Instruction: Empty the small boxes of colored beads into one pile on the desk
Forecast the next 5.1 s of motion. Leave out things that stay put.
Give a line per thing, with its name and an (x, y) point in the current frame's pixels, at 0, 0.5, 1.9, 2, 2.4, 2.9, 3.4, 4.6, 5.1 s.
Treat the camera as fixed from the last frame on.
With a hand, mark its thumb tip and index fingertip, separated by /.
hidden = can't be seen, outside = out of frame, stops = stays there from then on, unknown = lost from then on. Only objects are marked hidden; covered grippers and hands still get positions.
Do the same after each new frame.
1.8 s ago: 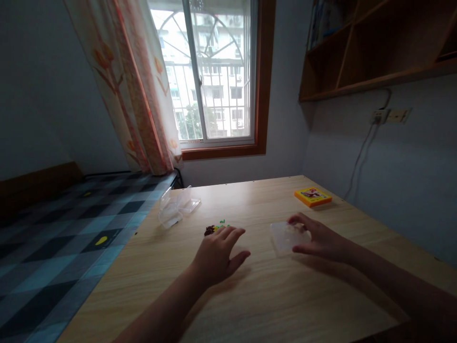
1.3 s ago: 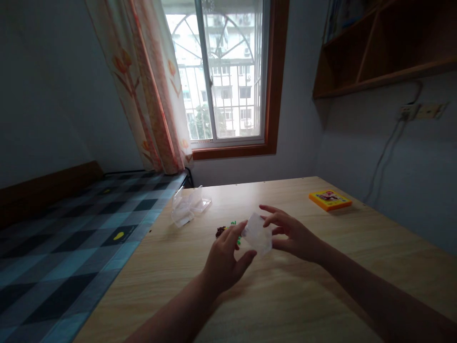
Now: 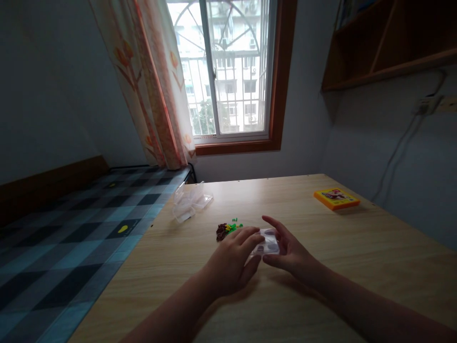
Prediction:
clear plastic box: (266, 242) (266, 244) (239, 212) (238, 215) (220, 233) (227, 222) (241, 211) (201, 205) (157, 214)
pale yellow beads: hidden hidden (240, 216) (239, 219) (237, 222) (233, 225) (230, 228) stops
left hand: (260, 259)/(266, 244) (257, 253)/(265, 245) (237, 245)/(228, 216) (238, 246)/(229, 218) (239, 244)/(237, 231) (240, 244)/(234, 222) (235, 237)/(221, 203) (208, 214)/(201, 201) (163, 213)/(152, 210)
right hand: (264, 261)/(262, 219) (263, 256)/(263, 217) (252, 226)/(239, 202) (252, 226)/(236, 206) (245, 234)/(227, 238) (253, 226)/(237, 227) (250, 232)/(257, 196) (252, 221)/(256, 199) (255, 218)/(254, 203)

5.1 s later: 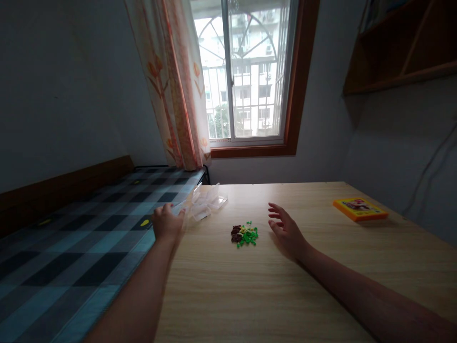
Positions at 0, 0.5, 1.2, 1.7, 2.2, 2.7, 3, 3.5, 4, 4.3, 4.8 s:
clear plastic box: (179, 210) (186, 213) (198, 209) stops
orange box with yellow label: (361, 209) (361, 209) (362, 206) (339, 213) (319, 222) (312, 227) (305, 245) (303, 256) (306, 248) (306, 244) (305, 243)
left hand: (182, 209)/(173, 206) (193, 209)/(190, 202) (197, 205)/(195, 190) (249, 233)/(259, 216) (246, 232)/(256, 217) (273, 264)/(286, 255) (281, 267)/(289, 258) (278, 271)/(287, 242) (275, 265)/(274, 229) (275, 261)/(276, 256) (281, 267)/(278, 269)
right hand: (271, 221)/(269, 206) (270, 222)/(266, 209) (340, 215)/(338, 202) (334, 226)/(334, 211) (315, 235)/(314, 215) (317, 244)/(305, 220) (314, 271)/(292, 241) (313, 280)/(290, 248) (317, 231)/(303, 229) (313, 228)/(305, 226) (311, 230)/(297, 230)

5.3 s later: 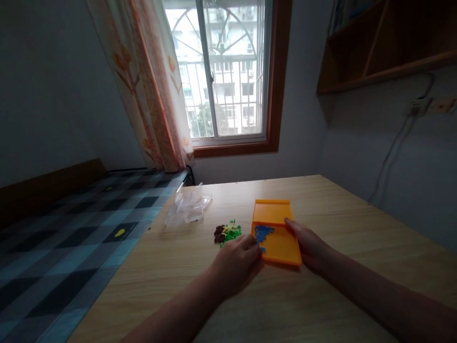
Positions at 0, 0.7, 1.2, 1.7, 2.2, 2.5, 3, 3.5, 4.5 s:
orange box with yellow label: (275, 232) (250, 196) (240, 200) (232, 207) (224, 214) (219, 225) (247, 194) (236, 217) (154, 251)
blue beads: (263, 233) (242, 215) (237, 221) (235, 221) (234, 230) stops
left hand: (261, 260)/(260, 255) (239, 246)/(230, 220) (241, 243)/(233, 223) (241, 242)/(235, 225) (240, 241)/(236, 224) (239, 242)/(238, 222) (238, 234)/(230, 218) (218, 217)/(217, 208) (150, 234)/(148, 232)
right hand: (281, 221)/(271, 221) (255, 190)/(252, 192) (248, 195)/(247, 200) (241, 204)/(245, 211) (239, 217)/(237, 217) (243, 223)/(235, 219) (257, 194)/(253, 195) (245, 209)/(236, 209) (261, 203)/(258, 202)

